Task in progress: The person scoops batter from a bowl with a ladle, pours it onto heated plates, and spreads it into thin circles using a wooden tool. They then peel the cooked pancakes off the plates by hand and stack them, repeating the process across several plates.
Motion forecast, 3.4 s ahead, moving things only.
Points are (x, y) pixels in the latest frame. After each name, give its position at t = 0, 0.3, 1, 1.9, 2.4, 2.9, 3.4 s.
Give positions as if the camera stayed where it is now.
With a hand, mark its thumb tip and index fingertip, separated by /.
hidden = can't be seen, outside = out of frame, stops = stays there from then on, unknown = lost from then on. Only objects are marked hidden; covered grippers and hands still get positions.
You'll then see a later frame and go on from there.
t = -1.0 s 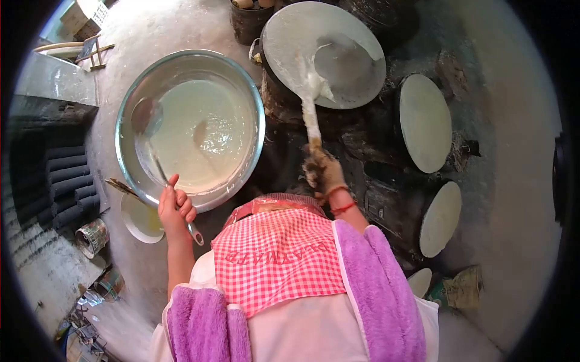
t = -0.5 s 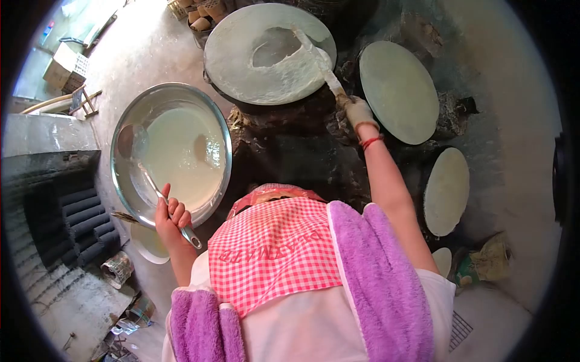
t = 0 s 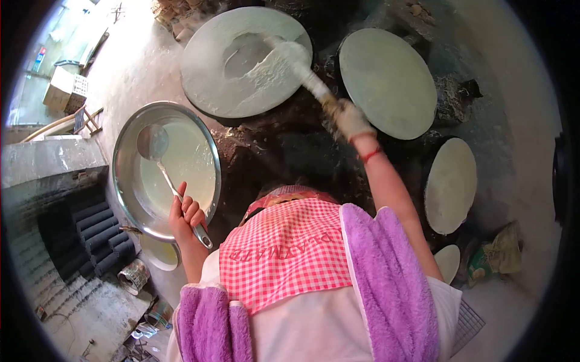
metal ladle: (169, 181) (167, 186) (147, 199) (164, 197) (192, 168) (204, 137) (196, 160)
wooden batter spreader: (306, 77) (310, 64) (280, 70) (276, 74) (280, 83) (271, 101) (239, 133)
left hand: (173, 197)/(183, 184) (171, 203)/(180, 189) (154, 210)/(160, 199) (173, 209)/(177, 197) (200, 184)/(206, 170) (210, 150)/(216, 141) (199, 164)/(209, 157)
right hand: (329, 107)/(332, 114) (323, 88)/(322, 104) (277, 93)/(282, 81) (297, 91)/(294, 82) (325, 118)/(324, 102) (289, 129)/(289, 113) (256, 159)/(259, 144)

